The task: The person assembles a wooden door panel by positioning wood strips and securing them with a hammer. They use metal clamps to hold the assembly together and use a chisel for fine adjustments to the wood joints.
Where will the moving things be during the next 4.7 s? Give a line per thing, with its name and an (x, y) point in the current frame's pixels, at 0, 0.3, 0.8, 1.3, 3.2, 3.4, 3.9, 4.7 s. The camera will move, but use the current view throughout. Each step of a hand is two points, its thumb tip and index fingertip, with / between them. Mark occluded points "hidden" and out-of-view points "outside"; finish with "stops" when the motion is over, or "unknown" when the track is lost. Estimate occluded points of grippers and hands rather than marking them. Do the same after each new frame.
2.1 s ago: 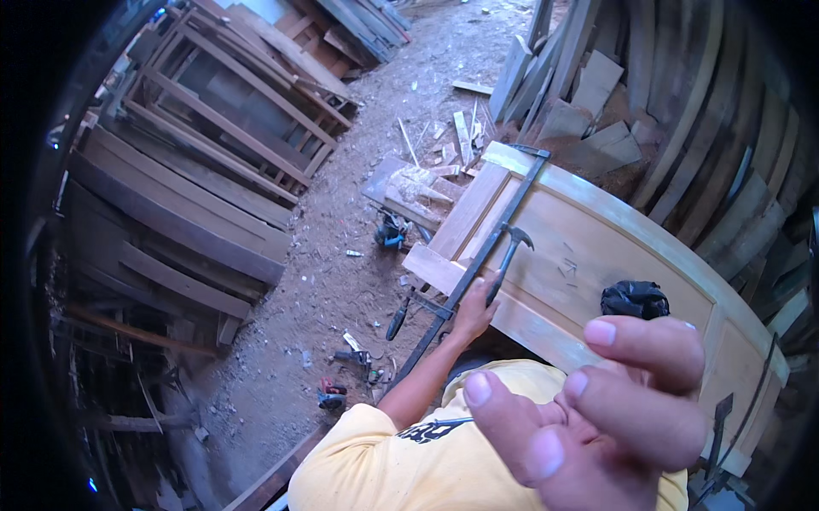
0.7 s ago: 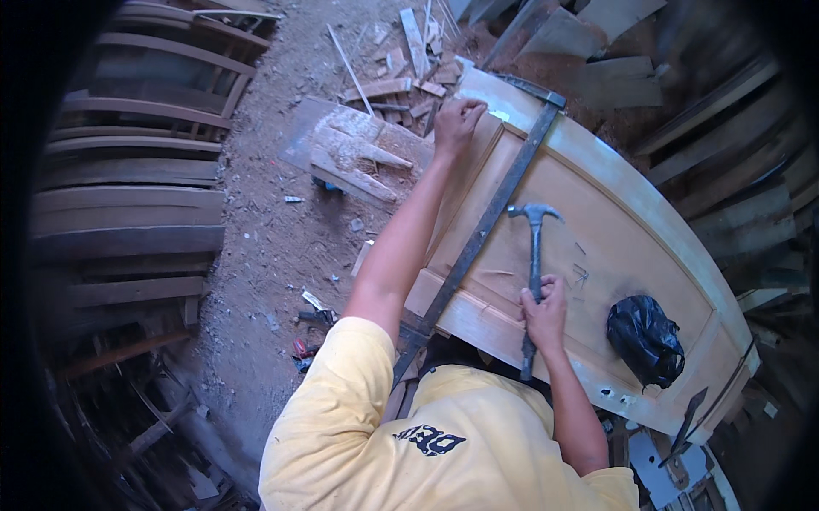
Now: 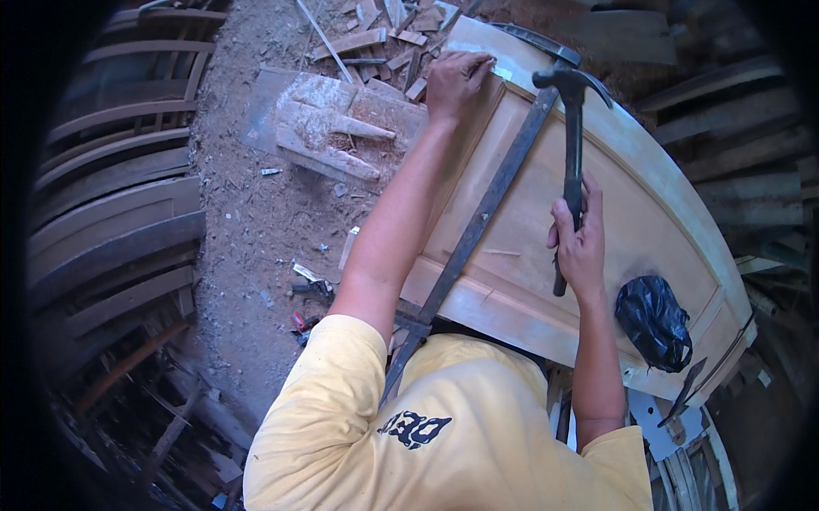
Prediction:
claw hammer: (573, 166) (560, 145) (532, 123) (547, 122) (620, 195) (665, 241) (662, 287) (577, 163)
left hand: (493, 64)/(489, 58) (495, 65)/(491, 57) (495, 71)/(493, 64) (495, 69)/(495, 59) (525, 125)/(526, 107) (570, 201)/(578, 185) (563, 211)/(562, 201) (470, 47)/(464, 39)
right hand: (559, 201)/(576, 172) (547, 172)/(572, 134) (526, 163)/(539, 122) (534, 154)/(551, 113) (602, 225)/(632, 189) (637, 268)/(669, 237) (636, 314)/(665, 288) (562, 203)/(584, 163)

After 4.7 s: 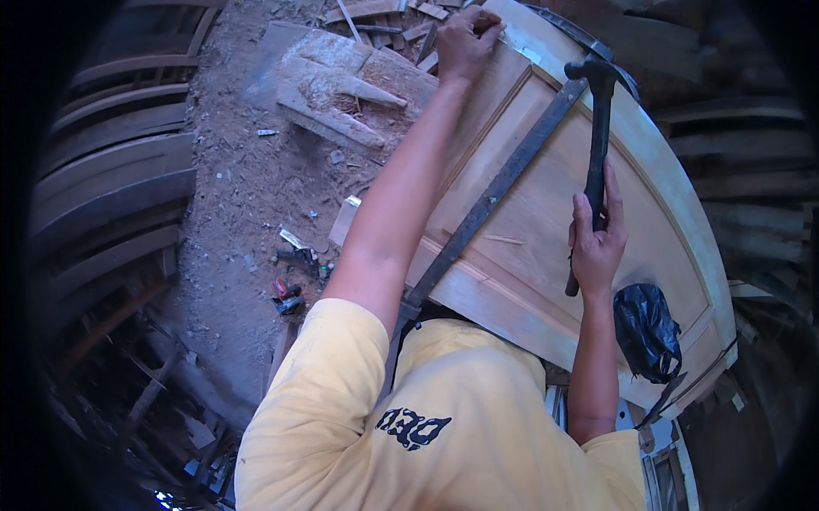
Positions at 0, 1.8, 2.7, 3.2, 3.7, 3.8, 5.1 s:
claw hammer: (598, 160) (574, 86) (570, 92) (568, 85) (639, 258) (645, 273) (611, 330)
left hand: (499, 25)/(494, 16) (492, 36)/(486, 9) (481, 30)/(472, 7) (473, 26)/outside (512, 60)/(518, 35) (531, 87)/(538, 64) (561, 219)/(563, 206)
right hand: (576, 197)/(604, 161) (555, 120)/(566, 77) (559, 118)/(572, 76) (558, 111)/(575, 70) (618, 288)/(643, 259) (621, 302)/(648, 274) (595, 353)/(619, 328)

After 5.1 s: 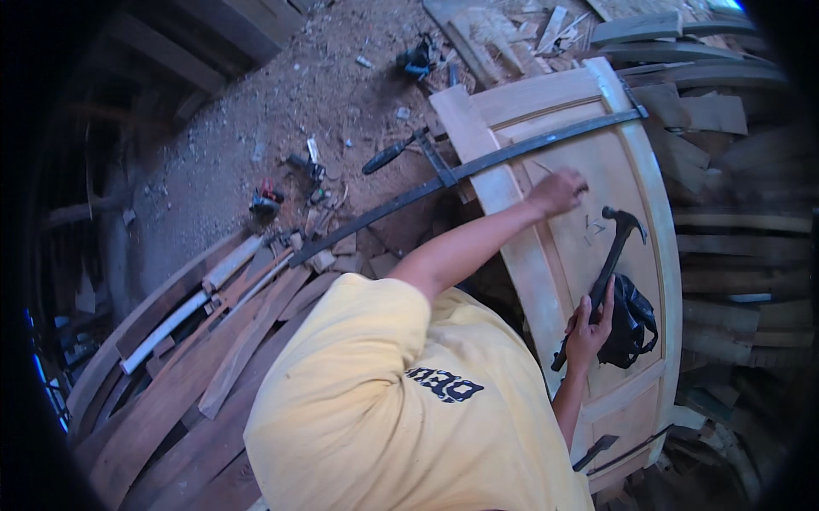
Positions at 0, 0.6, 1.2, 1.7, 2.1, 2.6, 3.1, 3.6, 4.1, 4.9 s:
claw hammer: (604, 276) (545, 190) (508, 162) (506, 160) (515, 158) (501, 165) (510, 178) (571, 292) (592, 332) (580, 244)
left hand: (579, 195)/(583, 188) (477, 119)/(472, 112) (480, 121)/(477, 115) (467, 118)/(472, 109) (456, 118)/(459, 99) (451, 115)/(447, 97) (457, 119)/(456, 106) (488, 120)/(486, 106) (574, 209)/(580, 205) (477, 125)/(472, 123)
right hand: (585, 298)/(611, 278) (534, 217)/(552, 189) (505, 187)/(512, 154) (503, 188)/(510, 155) (506, 183)/(518, 154) (496, 183)/(500, 153) (504, 198)/(517, 169) (555, 313)/(579, 292) (561, 349)/(588, 343) (564, 265)/(587, 239)

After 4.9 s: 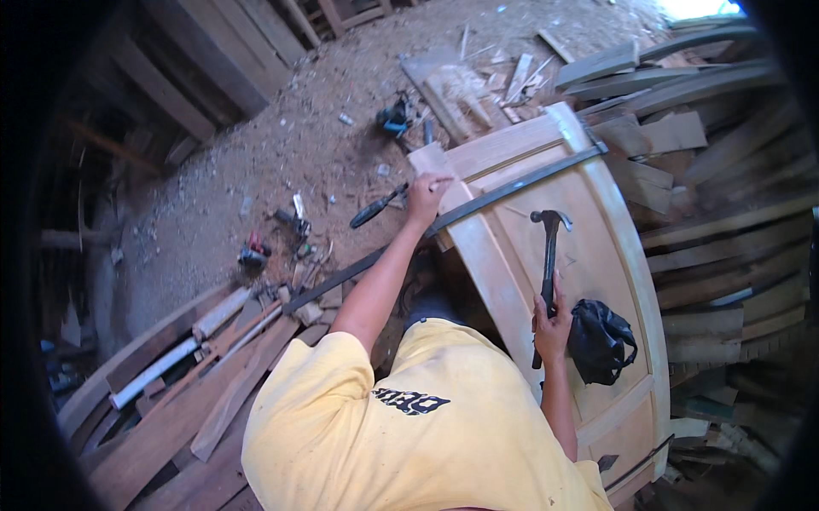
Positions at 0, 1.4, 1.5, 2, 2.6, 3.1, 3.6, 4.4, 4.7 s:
claw hammer: (549, 278) (516, 281) (516, 283) (519, 305) (540, 330) (491, 302) (488, 262) (480, 217) (483, 210)
left hand: (449, 183)/(445, 182) (443, 170)/(439, 167) (443, 171)/(439, 166) (475, 157)/(477, 138) (533, 169)/(534, 146) (505, 171)/(518, 158) (440, 168)/(438, 163) stops
right hand: (536, 299)/(554, 273) (507, 299)/(523, 279) (507, 302)/(523, 281) (514, 326)/(531, 304) (524, 350)/(547, 331) (477, 324)/(499, 306) (476, 285)/(496, 266) (469, 245)/(487, 219) (473, 234)/(489, 209)

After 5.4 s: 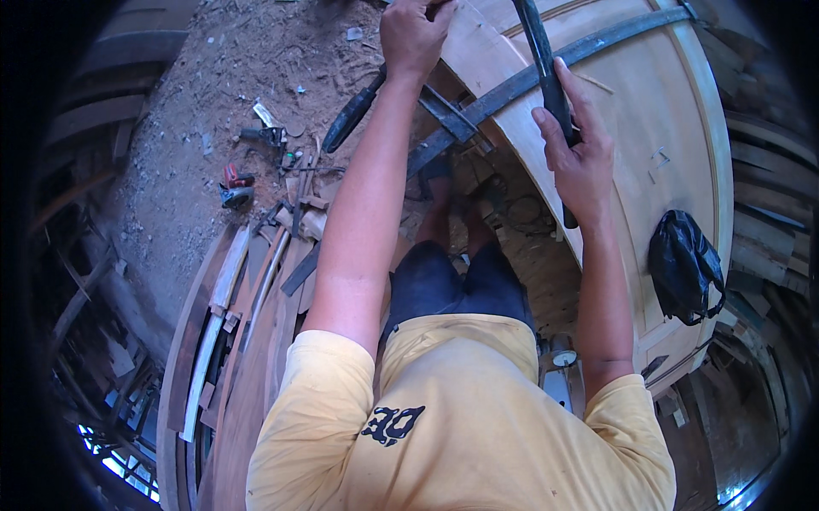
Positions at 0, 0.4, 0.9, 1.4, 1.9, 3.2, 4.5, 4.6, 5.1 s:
claw hammer: (550, 87) (526, 77) (530, 65) (530, 66) (523, 67) (567, 157) (594, 234) (600, 253) (586, 371)
bunch of small nails: (659, 164) (659, 164) (659, 164) (659, 164) (659, 164) (659, 164) (659, 164) (659, 164) (652, 138)
left hand: outside (459, 7)/outside outside (433, 5)/outside (421, 6)/outside (431, 10)/outside (502, 131)/(500, 102) (535, 137)/(535, 110) (641, 131)/(638, 120)
right hand: (537, 113)/(559, 68) (522, 103)/(529, 56) (521, 101)/(531, 52) (528, 103)/(533, 58) (517, 102)/(525, 58) (551, 201)/(584, 165) (582, 266)/(605, 235) (586, 286)/(610, 257) (563, 383)/(586, 375)

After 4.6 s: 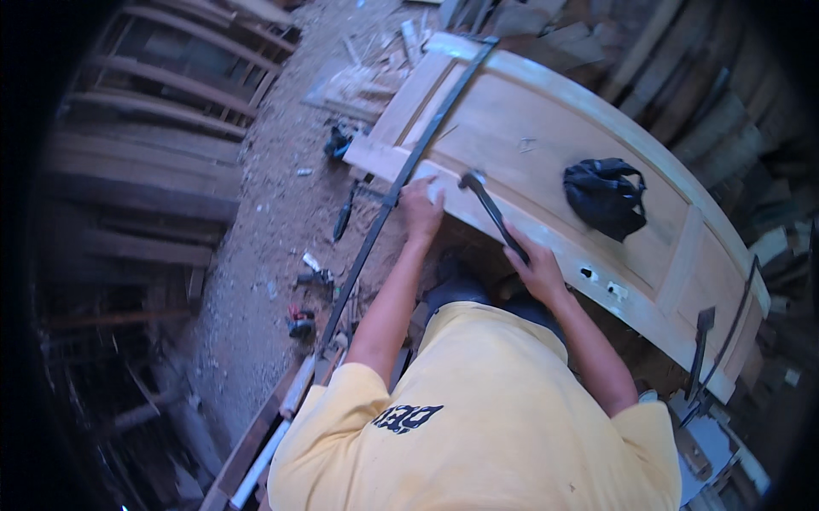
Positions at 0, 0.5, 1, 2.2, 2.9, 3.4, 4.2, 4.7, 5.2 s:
claw hammer: (498, 222) (592, 344) (594, 369) (673, 445) (712, 403) (714, 402) (710, 411) (706, 423) (720, 406)
bunch of small nails: (527, 144) (530, 143) (523, 147) (702, 294) (710, 288) (716, 284) stops
single small nail: hidden hidden hidden hidden hidden hidden (724, 324) (727, 362) (729, 360)
left hand: (443, 191)/(434, 176) (529, 146)/(524, 141) (524, 151)/(516, 140) (688, 285)/(687, 275) (696, 267)/(692, 262) (705, 265)/(703, 263) (723, 328)/(723, 324) (725, 360)/(729, 357) (719, 358)/(730, 359)
right hand: (509, 252)/(508, 221) (573, 365)/(596, 349) (572, 383)/(595, 377) (665, 445)/(670, 442) (705, 410)/(713, 404) (708, 409)/(715, 401) (702, 419)/(711, 411) (699, 428)/(707, 422) (714, 412)/(722, 406)

